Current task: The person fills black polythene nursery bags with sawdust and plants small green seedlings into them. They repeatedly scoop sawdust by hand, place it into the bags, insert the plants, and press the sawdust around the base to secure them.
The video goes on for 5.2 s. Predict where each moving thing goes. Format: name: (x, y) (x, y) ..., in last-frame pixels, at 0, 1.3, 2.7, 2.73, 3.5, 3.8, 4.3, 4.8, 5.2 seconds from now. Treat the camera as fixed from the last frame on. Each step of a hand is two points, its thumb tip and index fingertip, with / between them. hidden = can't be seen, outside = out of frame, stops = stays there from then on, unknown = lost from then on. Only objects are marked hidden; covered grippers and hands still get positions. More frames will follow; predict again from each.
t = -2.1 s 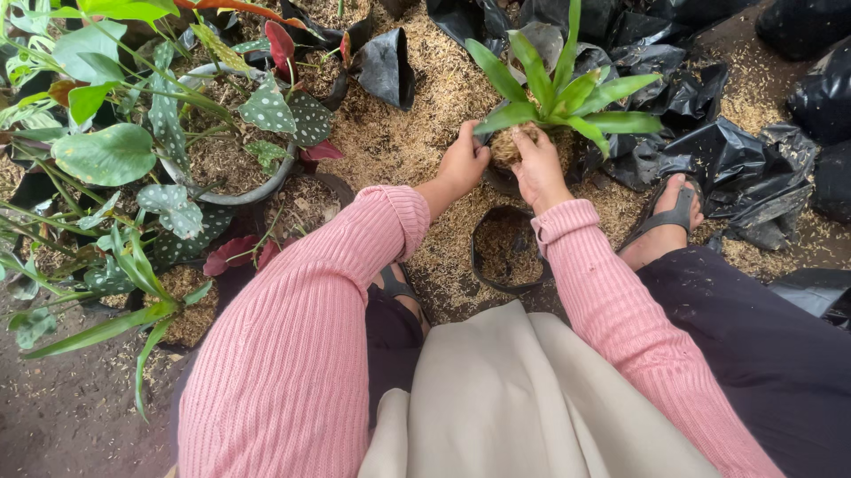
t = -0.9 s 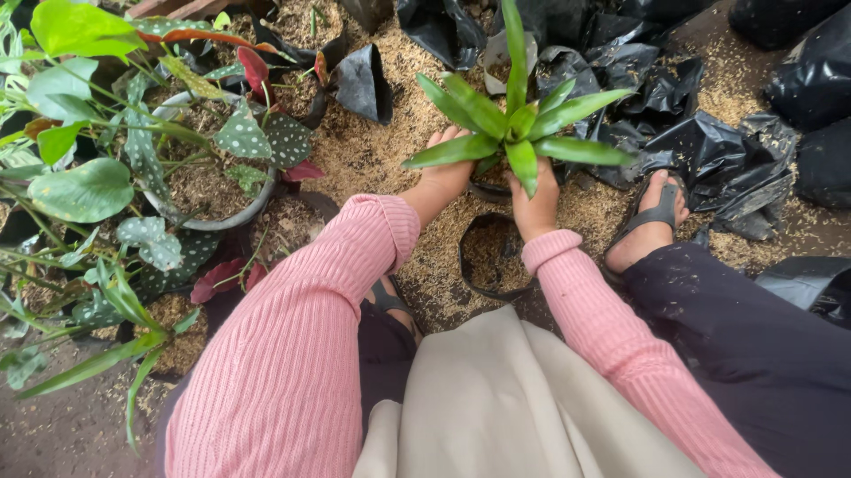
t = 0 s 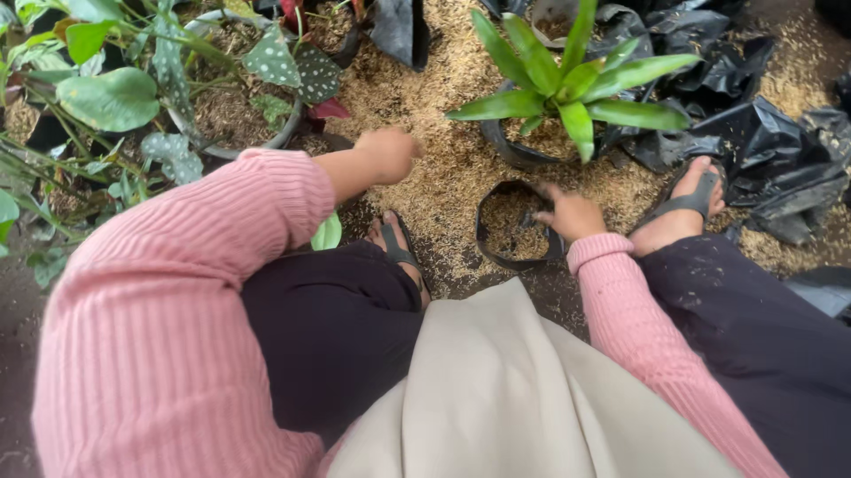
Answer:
short black polythene nursery bag: (517, 226) (365, 107) (365, 107) (365, 107) (365, 107) (365, 107) (372, 123) (433, 180) (432, 183)
left hand: (400, 165)/(421, 156) (376, 172)/(360, 137) (388, 205)/(390, 184) (388, 204)/(390, 184) (394, 212)/(397, 194) (396, 214)/(397, 197) (388, 220)/(391, 214) (383, 202)/(380, 188) (402, 198)/(402, 190)
right hand: (532, 209)/(546, 195) (470, 212)/(461, 200) (417, 204)/(423, 170) (422, 208)/(427, 174) (433, 163)/(436, 140) (409, 154)/(402, 140) (385, 139)/(399, 146) (477, 167)/(485, 146) (445, 167)/(453, 166)

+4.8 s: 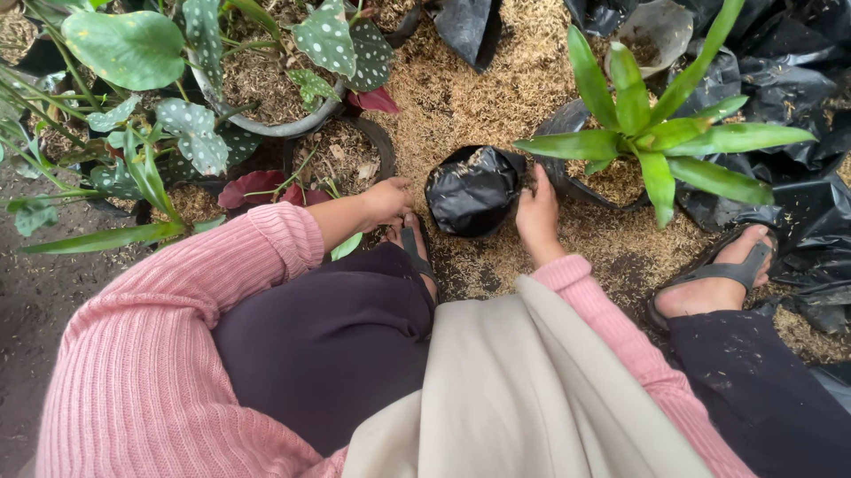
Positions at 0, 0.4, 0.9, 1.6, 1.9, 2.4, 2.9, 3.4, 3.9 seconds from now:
large green bromeliad in black nursery bag: (612, 147) (612, 147) (612, 147) (612, 147) (612, 147) (632, 121) (631, 125) (642, 120) (527, 0)
short black polythene nursery bag: (473, 190) (470, 192) (460, 165) outside stops
left hand: (414, 203)/(411, 185) (435, 203)/(434, 191) (431, 147)/(427, 129) (429, 97)/(412, 64) (479, 143)/(482, 119) (568, 109)/(564, 72) (581, 106)/(570, 121) (655, 114)/(615, 82) outside
right hand: (526, 187)/(538, 164) (493, 183)/(500, 182) (506, 156)/(504, 151) (450, 227)/(452, 186) (541, 197)/(543, 186) (654, 157)/(715, 135) (680, 137)/(664, 140) (688, 132)/(676, 119) (721, 87)/(693, 62)

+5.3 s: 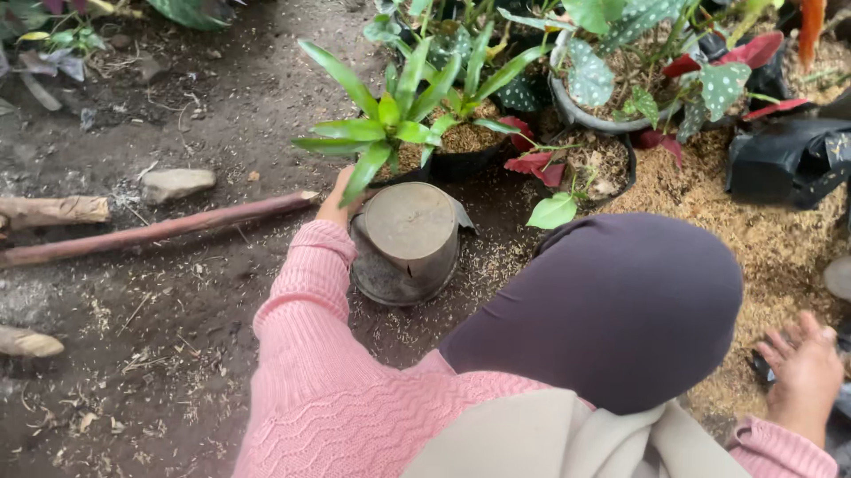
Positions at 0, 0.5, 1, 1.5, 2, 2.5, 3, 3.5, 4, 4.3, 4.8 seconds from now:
large green bromeliad in black nursery bag: (390, 143) (352, 150) hidden hidden hidden hidden hidden hidden hidden hidden hidden
left hand: (373, 164)/(372, 157) (420, 154)/(415, 142) (705, 190)/(718, 172) (774, 267)/(794, 254) (766, 248)/(796, 237) (815, 313)/(846, 302) (781, 311)/(797, 288) (814, 295)/(844, 271) (807, 278)/(833, 258) (794, 270)/(822, 248) outside
right hand: (833, 329)/(803, 311) (709, 314)/(710, 308) (834, 361)/outside outside outside outside outside (821, 299)/outside outside outside outside

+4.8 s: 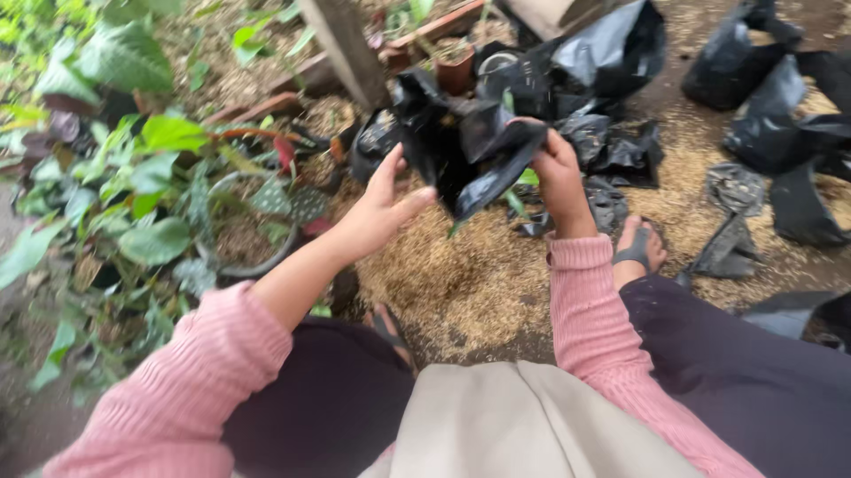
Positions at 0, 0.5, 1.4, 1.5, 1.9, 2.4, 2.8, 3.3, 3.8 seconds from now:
creased black polythene nursery bag: (465, 146) (416, 188) (450, 243) (458, 266) (448, 288) (385, 243) (393, 236) (399, 249) (392, 240)
left hand: (426, 196)/(393, 148) (378, 166)/(366, 149) (405, 218)/(397, 208) (422, 243)/(420, 232) (398, 290)/(412, 268) (370, 266)/(341, 230) (387, 275)/(383, 251) (374, 296)/(405, 276) (364, 297)/(386, 275)
right hand: (527, 151)/(516, 136) (444, 204)/(441, 178) (419, 258)/(401, 249) (411, 264)/(401, 255) (419, 281)/(414, 269) (476, 265)/(469, 266) (425, 332)/(422, 305) (439, 272)/(439, 269) (376, 239)/(380, 218)

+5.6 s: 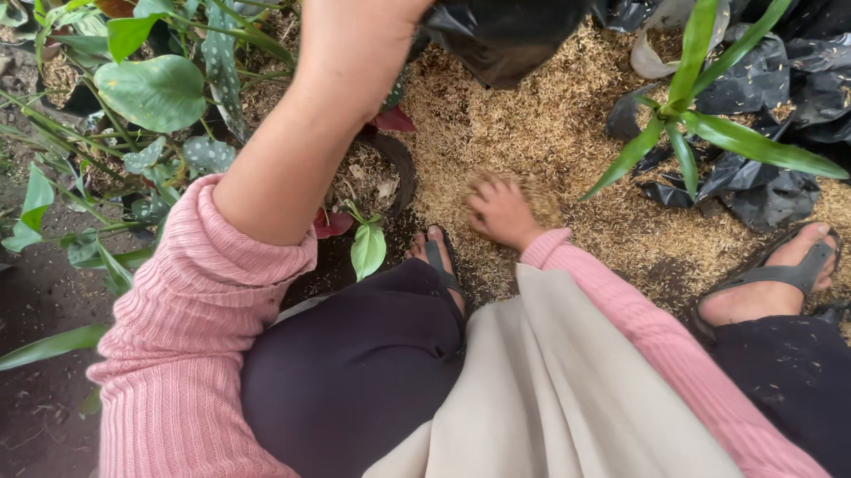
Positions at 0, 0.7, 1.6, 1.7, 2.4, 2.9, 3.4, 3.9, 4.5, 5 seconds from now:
short black polythene nursery bag: (517, 29) (517, 29) (517, 29) (517, 29) (517, 29) (517, 29) (517, 29) outside outside (532, 11)
creased black polythene nursery bag: (505, 33) (504, 51) (559, 74) (555, 81) (540, 139) (523, 157) (516, 163) (493, 144) (493, 140) (503, 174)
left hand: outside (440, 30)/outside (492, 68)/outside (497, 68)/outside (481, 176)/(491, 128) (468, 185)/(499, 145) (484, 215)/(508, 163) (471, 203)/(482, 136) (454, 160)/(476, 116) (454, 215)/(492, 173)
right hand: (469, 216)/(468, 194) (492, 218)/(494, 190) (540, 214)/(560, 191) (514, 243)/(522, 209) (526, 223)/(537, 199) (537, 216)/(518, 216) (526, 134)/(506, 139) (511, 31)/outside outside (526, 128)/(522, 95)

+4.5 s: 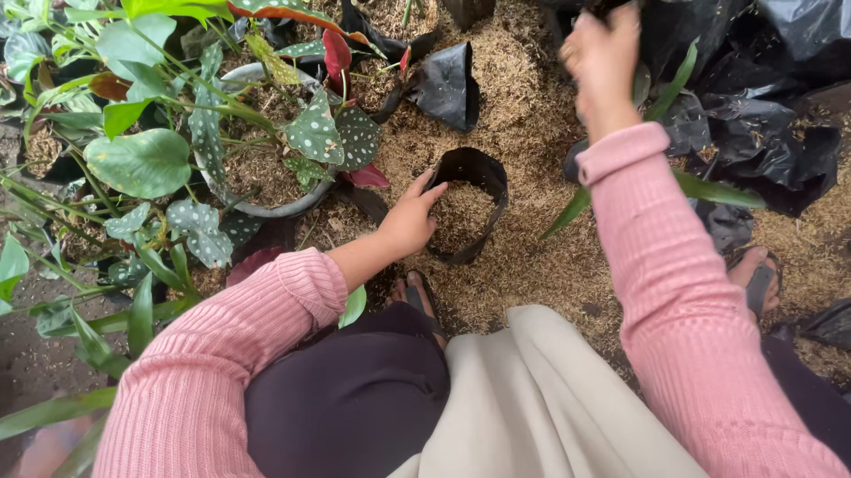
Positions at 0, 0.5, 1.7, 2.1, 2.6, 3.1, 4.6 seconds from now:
short black polythene nursery bag: (592, 20) (485, 107) stops
creased black polythene nursery bag: (463, 204) (472, 237) (471, 261) (487, 278) (482, 277) (481, 197) (498, 210)
left hand: (427, 223)/(446, 183) (429, 276)/(462, 236) (434, 312)/(483, 292) (433, 314)/(484, 288) (452, 290)/(493, 240) (433, 251)/(444, 205) (447, 230)/(469, 181)
right hand: (568, 29)/(574, 12) (494, 192)/(488, 163) (474, 218)/(460, 203) (519, 186)/(523, 160) (524, 247)/(557, 216) (502, 272)/(509, 254) (540, 226)/(517, 232)

